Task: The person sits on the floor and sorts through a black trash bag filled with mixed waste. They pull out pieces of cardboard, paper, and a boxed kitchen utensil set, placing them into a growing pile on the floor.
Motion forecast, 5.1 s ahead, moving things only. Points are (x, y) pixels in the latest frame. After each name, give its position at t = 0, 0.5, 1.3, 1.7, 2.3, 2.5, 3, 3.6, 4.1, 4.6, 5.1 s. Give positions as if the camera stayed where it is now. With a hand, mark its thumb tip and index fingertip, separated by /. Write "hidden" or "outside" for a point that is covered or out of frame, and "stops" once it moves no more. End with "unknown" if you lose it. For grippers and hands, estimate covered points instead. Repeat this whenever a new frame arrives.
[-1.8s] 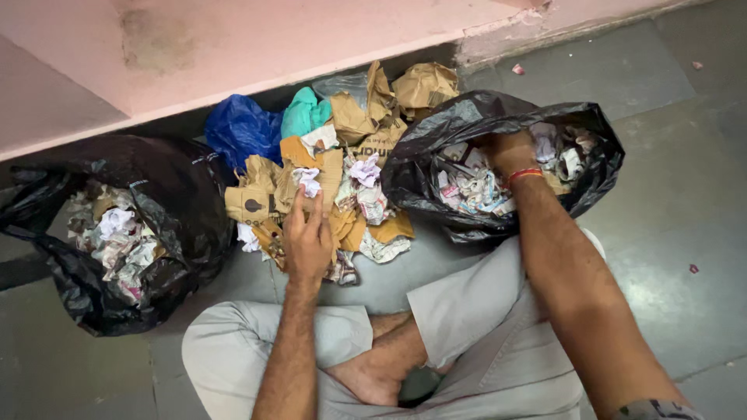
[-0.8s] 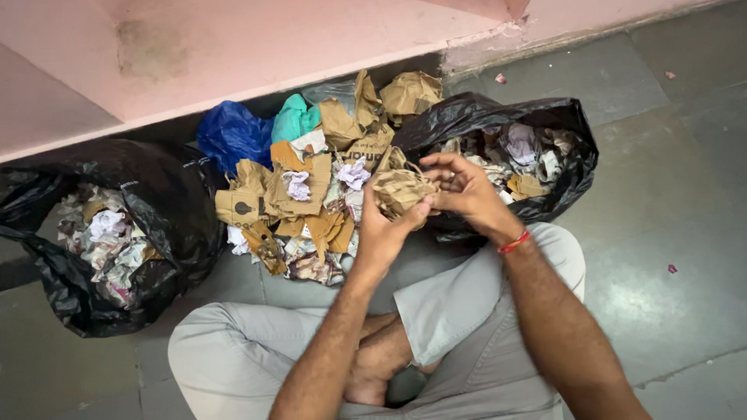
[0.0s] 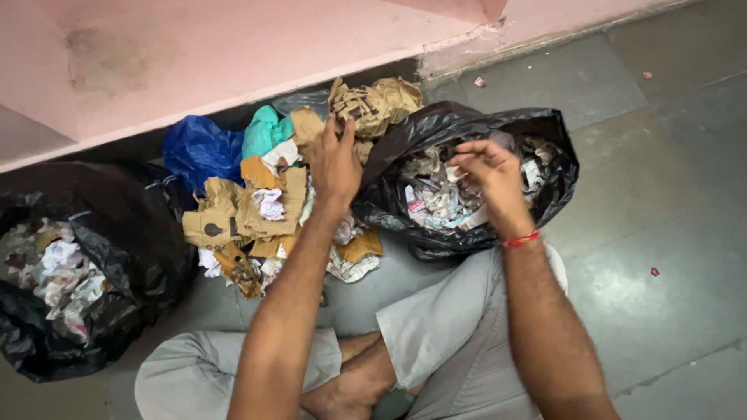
crumpled red-printed newspaper scrap: hidden hidden (353, 263) (340, 266) (322, 254) (327, 262) hidden hidden hidden hidden hidden
small white paper ball: hidden hidden hidden hidden hidden hidden hidden hidden hidden (386, 226) (309, 208)
left hand: (353, 151)/(349, 119) (325, 278)/(325, 270) (367, 270)/(364, 248) (344, 278)/(333, 248) (321, 253)/(328, 237) (333, 258)/(344, 249) (304, 215)/(295, 191) (343, 229)/(320, 203) (344, 244)/(337, 227) (391, 235)/(381, 211) (306, 228)/(314, 198)
right hand: (466, 161)/(462, 152) (418, 177)/(436, 144) (363, 270)/(350, 261) (337, 269)/(338, 257) (347, 279)/(326, 257) (343, 269)/(343, 244) (446, 173)/(445, 163) (462, 152)/(460, 141) (485, 145)/(485, 142) (400, 225)/(400, 215) (497, 166)/(496, 158)

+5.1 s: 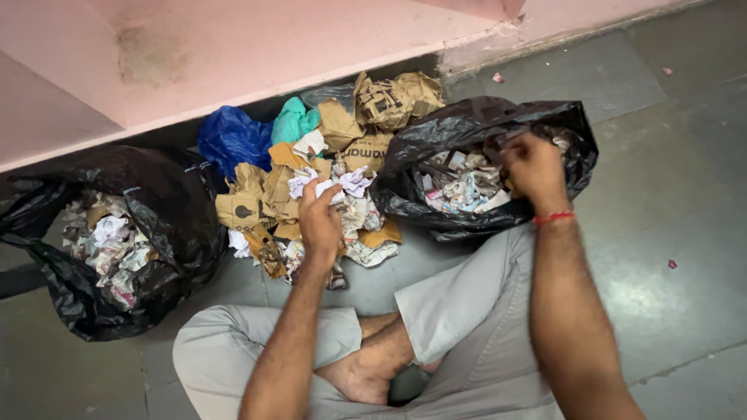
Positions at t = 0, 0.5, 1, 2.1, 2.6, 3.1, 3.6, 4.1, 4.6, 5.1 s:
crumpled white paper ball: hidden hidden hidden (349, 215) (321, 163) (332, 160) stops
small newspaper wad: hidden hidden hidden hidden hidden hidden (471, 175) (384, 215) (306, 224) hidden
left hand: (327, 209)/(336, 181) (334, 240)/(328, 212) (326, 245)/(324, 232) (351, 222)/(345, 208) (330, 167)/(309, 150) (350, 240)/(342, 224) (356, 259)/(356, 251) (382, 215)/(382, 203) (319, 230)/(312, 210) (349, 228)/(341, 214)
right hand: (509, 154)/(508, 147) (511, 140)/(525, 130) (491, 147)/(515, 129) (379, 230)/(374, 208) (390, 217)/(385, 207) (449, 171)/(449, 165) (467, 181)/(466, 181) (398, 231)/(397, 234) (477, 165)/(475, 151) (451, 161)/(453, 164)

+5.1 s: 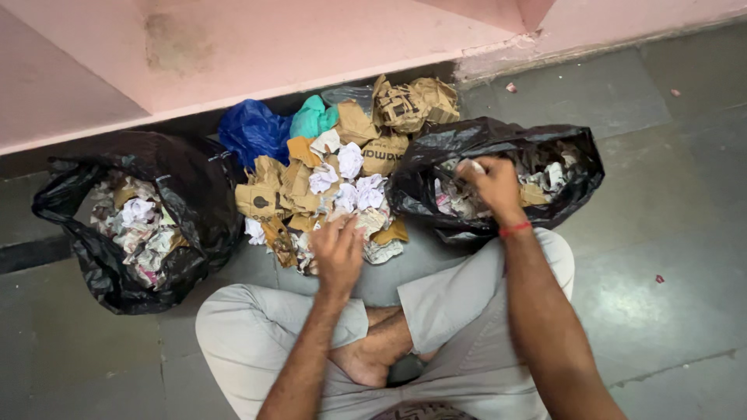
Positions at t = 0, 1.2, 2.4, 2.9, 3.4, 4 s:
off-white paper scrap: (469, 170) (337, 184) hidden hidden hidden hidden
large crumpled newspaper piece: hidden hidden (342, 192) (324, 192) stops
long black product box: hidden hidden hidden hidden (476, 155) (418, 151)
left hand: (365, 226)/(358, 213) (335, 226)/(328, 209) (357, 192)/(329, 177) (389, 197)/(360, 175) (408, 132)/(405, 128) (455, 219)/(430, 169)
right hand: (462, 169)/(464, 171) (470, 206)/(459, 190) (474, 181)/(472, 171) (458, 187)/(466, 183) (481, 182)/(498, 149) (445, 186)/(445, 134)

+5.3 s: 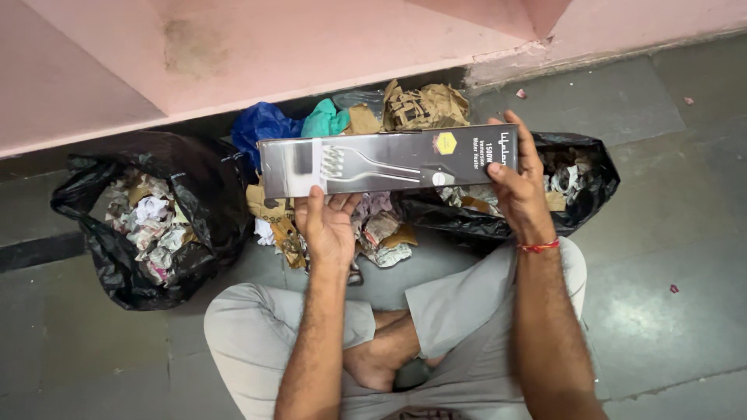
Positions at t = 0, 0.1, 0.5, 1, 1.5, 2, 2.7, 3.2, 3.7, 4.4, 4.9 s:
long black product box: (389, 161) (387, 165) (388, 163) (364, 168) (338, 173) (341, 82) (342, 118) (342, 112) stops
left hand: (315, 192)/(313, 172) (318, 194)/(310, 171) (333, 187)/(328, 169) (331, 170)/(319, 165) (302, 182)/(307, 169) (341, 237)/(334, 226) (339, 233)/(333, 224) (345, 235)/(334, 222) (342, 234)/(330, 223) (437, 246)/(427, 215) (446, 255)/(444, 239)
right hand: (491, 166)/(507, 116) (493, 165)/(504, 115) (487, 165)/(490, 131) (459, 195)/(484, 129) (415, 185)/(409, 132) (383, 108)/(384, 55) (381, 127)/(372, 89) (383, 111)/(374, 83) (364, 122)/(371, 88) (499, 187)/(507, 169) (448, 215)/(452, 195)

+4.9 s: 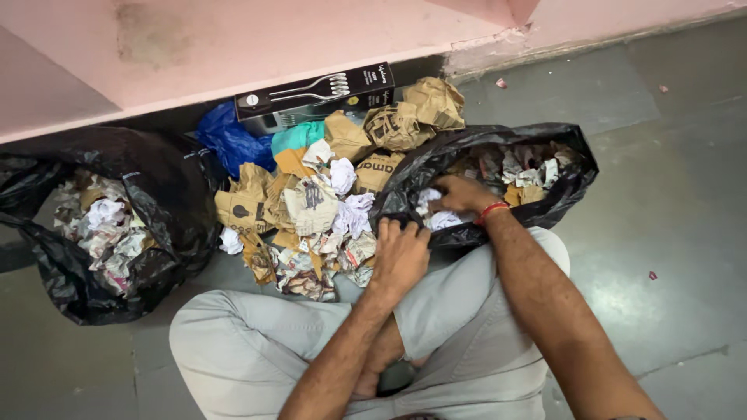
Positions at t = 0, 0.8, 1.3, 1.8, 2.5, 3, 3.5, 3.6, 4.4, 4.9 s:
large white paper wad: (430, 203) (417, 185) (347, 166) (346, 177) stops
large torn cardboard piece: hidden hidden hidden hidden (483, 186) (437, 169) (420, 182) (396, 172) (321, 166) (321, 166)
small orange-brown cardboard piece: hidden hidden hidden hidden hidden hidden hidden hidden (451, 200) (456, 178)
left hand: (426, 249)/(424, 234) (414, 186)/(407, 168) (332, 184)/(334, 151) (357, 213)/(346, 190) (428, 208)/(417, 192) (418, 189)/(416, 183) (390, 211)/(399, 198) (370, 196)/(375, 186) (394, 234)/(395, 220) (444, 208)/(432, 186)
right hand: (429, 208)/(432, 187) (431, 191)/(423, 184) (509, 167)/(501, 165) (468, 172)/(475, 171) (506, 179)/(498, 172) (491, 164)/(496, 151) (489, 167)/(495, 157) (489, 167)/(495, 158) (456, 204)/(465, 191) (476, 181)/(474, 178)

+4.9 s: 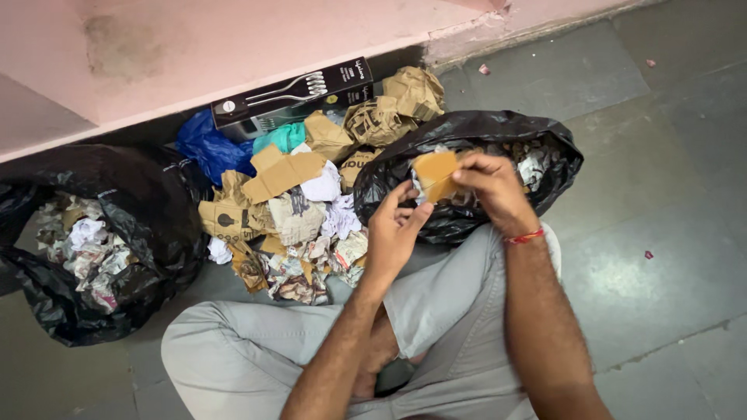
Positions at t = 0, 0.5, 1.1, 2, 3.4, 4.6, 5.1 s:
small orange-brown cardboard piece: (438, 175) (323, 179) (269, 170) stops
pink and white paper scrap: hidden hidden hidden (387, 189) (301, 181) hidden hidden
white newspaper scrap: hidden hidden hidden hidden (391, 193) (308, 193) (308, 193)
orange-brown cardboard strip: hidden hidden hidden hidden hidden (443, 166) (367, 167)
left hand: (427, 206)/(414, 185) (316, 200)/(320, 169) (331, 225)/(327, 203) (386, 191)/(380, 183) (376, 188)/(376, 180) (398, 214)/(386, 191) (359, 195)/(351, 173)
right hand: (459, 176)/(458, 174) (449, 187)/(445, 184) (430, 181)/(432, 161) (424, 184)/(418, 174) (417, 183)/(409, 179) (467, 152)/(469, 143) (453, 148)/(455, 139)

